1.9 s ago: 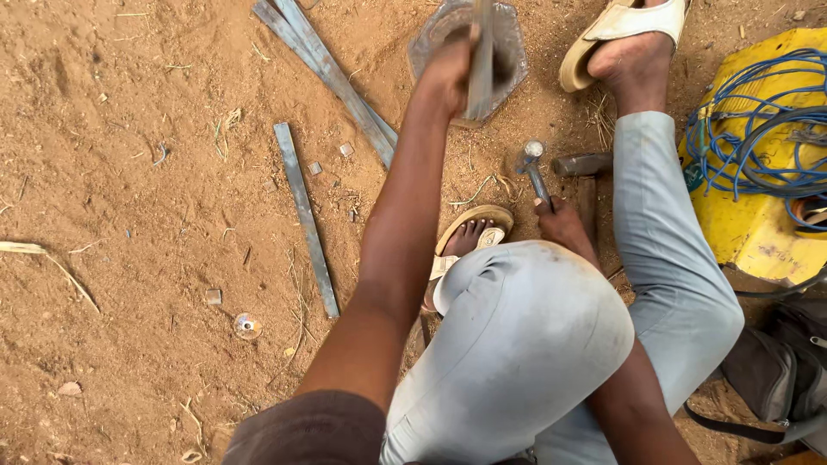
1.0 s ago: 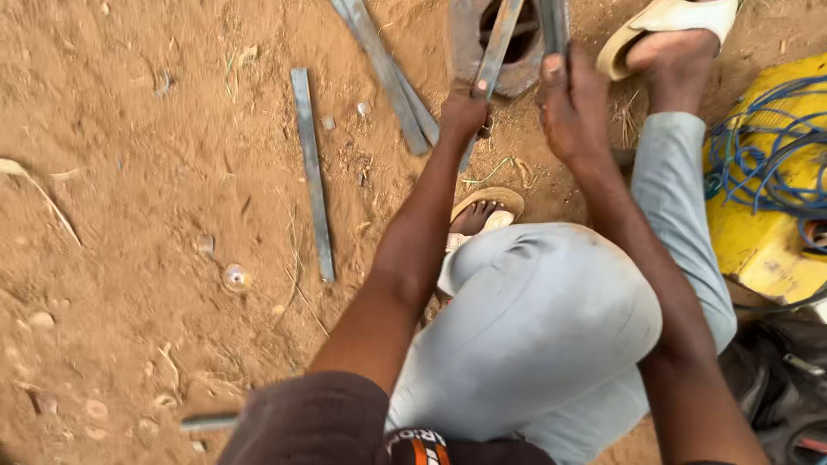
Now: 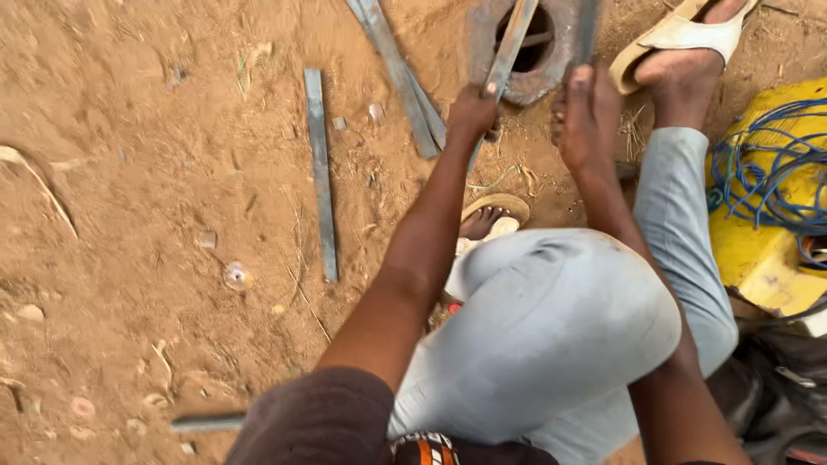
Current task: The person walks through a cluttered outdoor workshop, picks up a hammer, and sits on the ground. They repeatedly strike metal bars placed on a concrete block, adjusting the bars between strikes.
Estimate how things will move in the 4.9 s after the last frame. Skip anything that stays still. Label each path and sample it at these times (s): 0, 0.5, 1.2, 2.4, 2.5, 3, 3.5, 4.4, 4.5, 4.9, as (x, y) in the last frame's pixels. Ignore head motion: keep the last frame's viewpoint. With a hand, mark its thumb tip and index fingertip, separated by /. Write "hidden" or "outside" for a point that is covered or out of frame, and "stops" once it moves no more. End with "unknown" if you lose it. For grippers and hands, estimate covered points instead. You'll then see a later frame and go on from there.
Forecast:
metal-handled hammer: (585, 32) (613, 15) (539, 18) (597, 15) (558, 52) hidden hidden (571, 100) (565, 100) (564, 102)
rust-stained flat metal bar: (507, 54) (494, 80) (485, 94) (486, 92) (488, 85) (484, 94) (483, 101) (507, 52) (506, 34) (508, 30)
left hand: (493, 94)/(491, 99) (471, 145)/(470, 170) (451, 173)/(453, 197) (447, 174)/(449, 198) (447, 172)/(449, 196) (454, 163)/(455, 196) (453, 174)/(458, 196) (497, 60)/(522, 81) (495, 29)/(518, 47) (495, 9)/(522, 19)
right hand: (579, 72)/(566, 84) (607, 31)/(600, 47) (569, 1)/(571, 17) (587, 27)/(591, 21) (569, 33)/(578, 32) outside outside/(592, 16) (565, 130)/(568, 140) (561, 129)/(569, 137) (554, 135)/(553, 144)

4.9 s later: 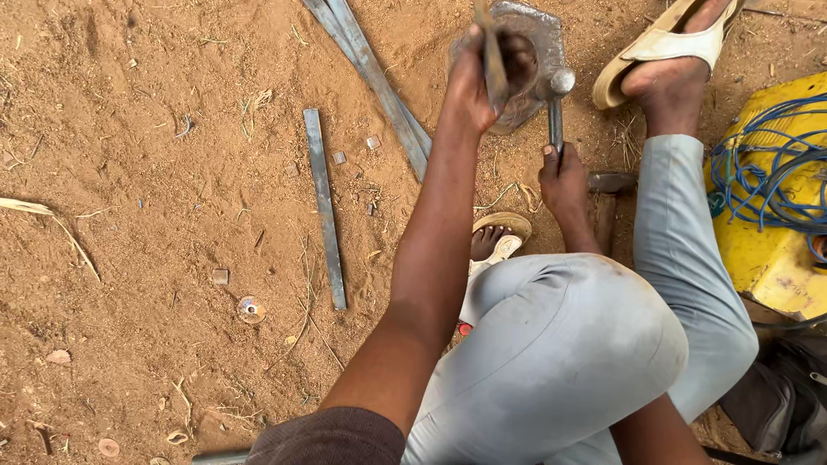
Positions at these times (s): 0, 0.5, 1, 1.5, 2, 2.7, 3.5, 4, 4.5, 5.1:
metal-handled hammer: (556, 116) (648, 70) (565, 31) (557, 117) (550, 123) (563, 150) (566, 183) (565, 188) (564, 186) (567, 164)
rust-stained flat metal bar: (492, 54) (494, 95) (492, 89) (507, 79) (523, 30) (506, 82) (494, 103) (486, 66) (532, 40) (499, 73)
left hand: (478, 35)/(505, 43) (461, 161)/(467, 186) (458, 172)/(464, 195) (491, 96)/(507, 111) (515, 1)/(534, 23) (490, 140)/(483, 151) (472, 36)/(498, 12) (424, 119)/(422, 117) (521, 15)/(546, 32) (485, 120)/(489, 134)
right hand: (548, 149)/(549, 158) (613, 121)/(602, 106) (558, 57)/(569, 58) (547, 146)/(551, 156) (541, 152)/(544, 164) (558, 176)/(551, 193) (562, 204)/(560, 217) (563, 205)/(561, 223) (561, 204)/(561, 221) (567, 192)/(558, 204)

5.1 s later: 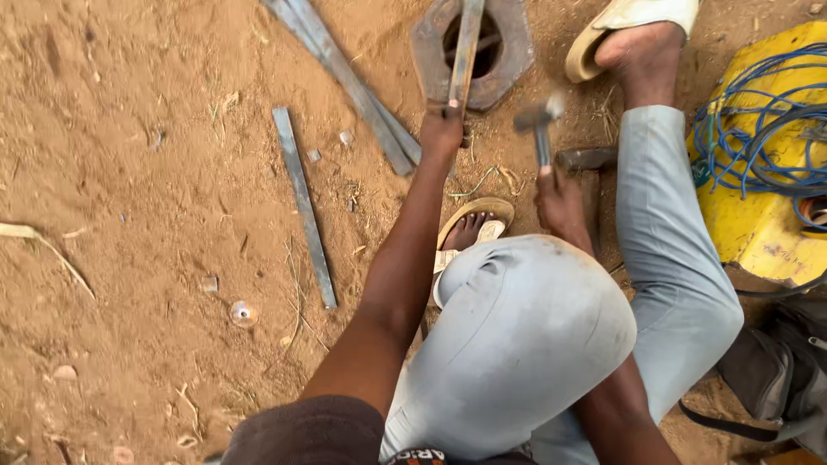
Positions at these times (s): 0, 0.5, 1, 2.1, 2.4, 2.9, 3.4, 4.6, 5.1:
metal-handled hammer: (541, 142) (511, 45) (539, 44) (520, 93) (522, 93) (535, 61) outside (523, 96) (524, 99)
rust-stained flat metal bar: (467, 52) (467, 54) (468, 49) (466, 13) (459, 13) (446, 74) (451, 81) (472, 35) (473, 22)
left hand: (456, 103)/(462, 117) (458, 91)/(459, 108) (461, 80)/(463, 95) outside/(480, 6) outside (434, 155)/(443, 178) (428, 183)/(432, 205) (464, 27)/(488, 42) outside/(486, 19)
right hand: (543, 171)/(535, 185) (512, 82)/(514, 82) (522, 78)/(530, 47) (513, 124)/(521, 136) (515, 125)/(522, 138) (534, 111)/(524, 112) (539, 29)/(550, 15) (517, 128)/(522, 140) (516, 129)/(522, 141)

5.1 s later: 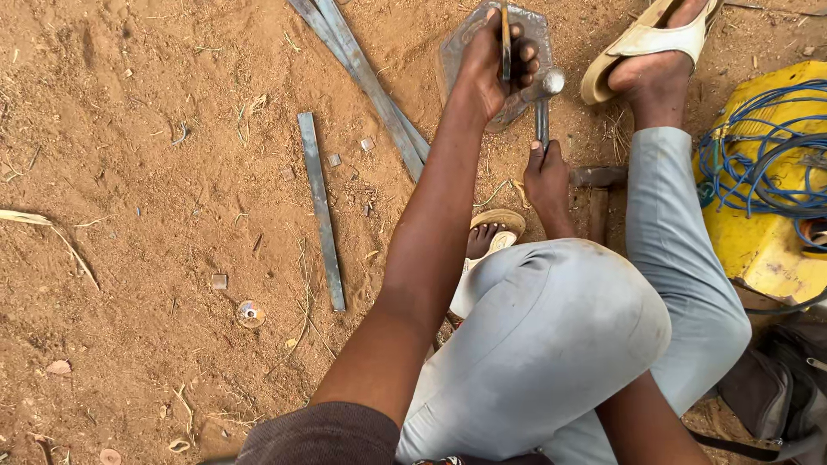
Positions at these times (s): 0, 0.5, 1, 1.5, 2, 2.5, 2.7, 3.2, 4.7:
metal-handled hammer: (543, 116) (545, 115) (566, 65) (526, 42) (539, 54) (545, 186) stops
rust-stained flat metal bar: (505, 41) (485, 70) (480, 91) (479, 97) (476, 102) (393, 148) (316, 190) (312, 218) (312, 218)
grey flat metal bar: (371, 88) (371, 88) (371, 88) (371, 88) (371, 88) (371, 88) (371, 88) (371, 88) (533, 56)
left hand: (493, 14)/(519, 38) (485, 107)/(486, 118) (465, 146)/(471, 161) (460, 174)/(465, 196) (456, 174)/(458, 192) (397, 231)/(381, 225) (339, 251)/(319, 250) (385, 140)/(365, 145) (524, 15)/(544, 44)
right hand: (534, 144)/(538, 156) (544, 144)/(541, 159) (554, 115)/(559, 112) (535, 64)/(552, 55) (538, 82)/(534, 92) (598, 68)/(592, 83) (610, 36)/(603, 54) (612, 70)/(599, 86) (542, 207)/(546, 220)

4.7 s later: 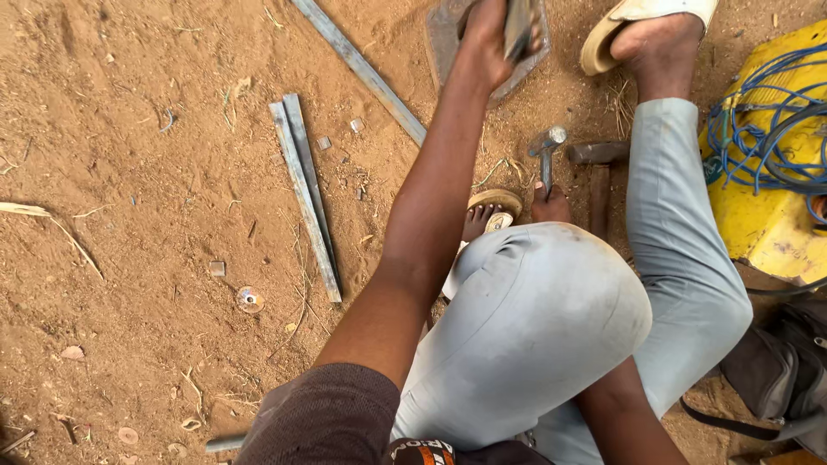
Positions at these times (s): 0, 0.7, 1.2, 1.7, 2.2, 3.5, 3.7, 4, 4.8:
metal-handled hammer: (545, 163) (556, 112) (519, 4) (497, 2) outside outside (527, 22) (544, 68) (538, 77)
grey flat metal bar: (517, 26) (466, 83) (464, 85) (464, 92) (464, 79) (464, 104) (454, 110) (448, 93) (485, 8)
left hand: outside/(533, 10) (443, 166)/(445, 189) (441, 164)/(437, 178) (435, 173)/(434, 191) (431, 169)/(430, 178) (437, 174)/(442, 196) (429, 171)/(445, 194) (429, 160)/(448, 182) outside
right hand: (540, 186)/(544, 199) (558, 151)/(549, 161) (518, 24)/(526, 40) (493, 16)/(512, 23) (546, 19)/(548, 45) outside (534, 50)/(529, 61) (538, 98)/(544, 107) (530, 107)/(535, 120)

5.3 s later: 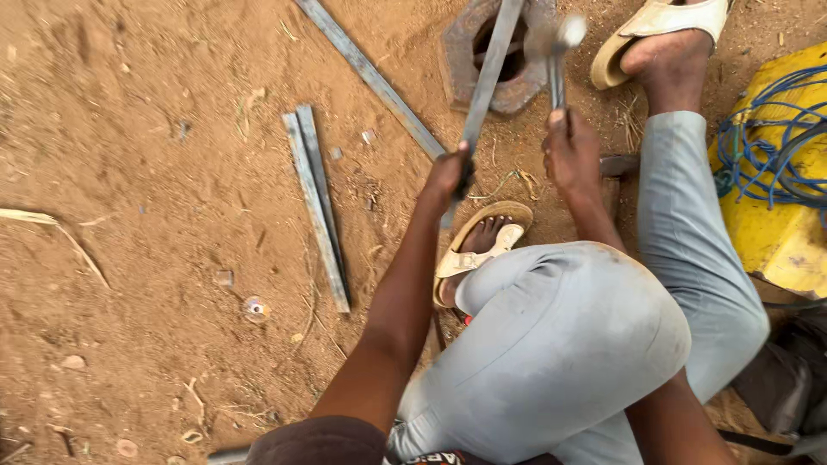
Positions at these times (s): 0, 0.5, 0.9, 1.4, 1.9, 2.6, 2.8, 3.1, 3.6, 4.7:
metal-handled hammer: (557, 75) (541, 32) (570, 45) (553, 92) (541, 104) (545, 107) (546, 121) (566, 171) (572, 189) (562, 188)
grey flat metal bar: (486, 84) (482, 82) (479, 83) (487, 72) (504, 14) (490, 73) (482, 77) (493, 84) hidden (511, 33)
left hand: (467, 137)/(472, 164) (451, 157)/(457, 188) (457, 145)/(463, 173) (477, 105)/(489, 124) outside/(517, 18) (483, 107)/(494, 127) (466, 131)/(487, 161) (497, 135)/(506, 163) unknown
right hand: (554, 111)/(546, 131) (534, 70)/(539, 61) (531, 67)/(535, 71) (540, 125)/(548, 136) (533, 131)/(542, 140) (536, 135)/(539, 146) (542, 149)/(542, 164) (571, 192)/(566, 209) (581, 203)/(574, 221) (563, 205)/(560, 219)

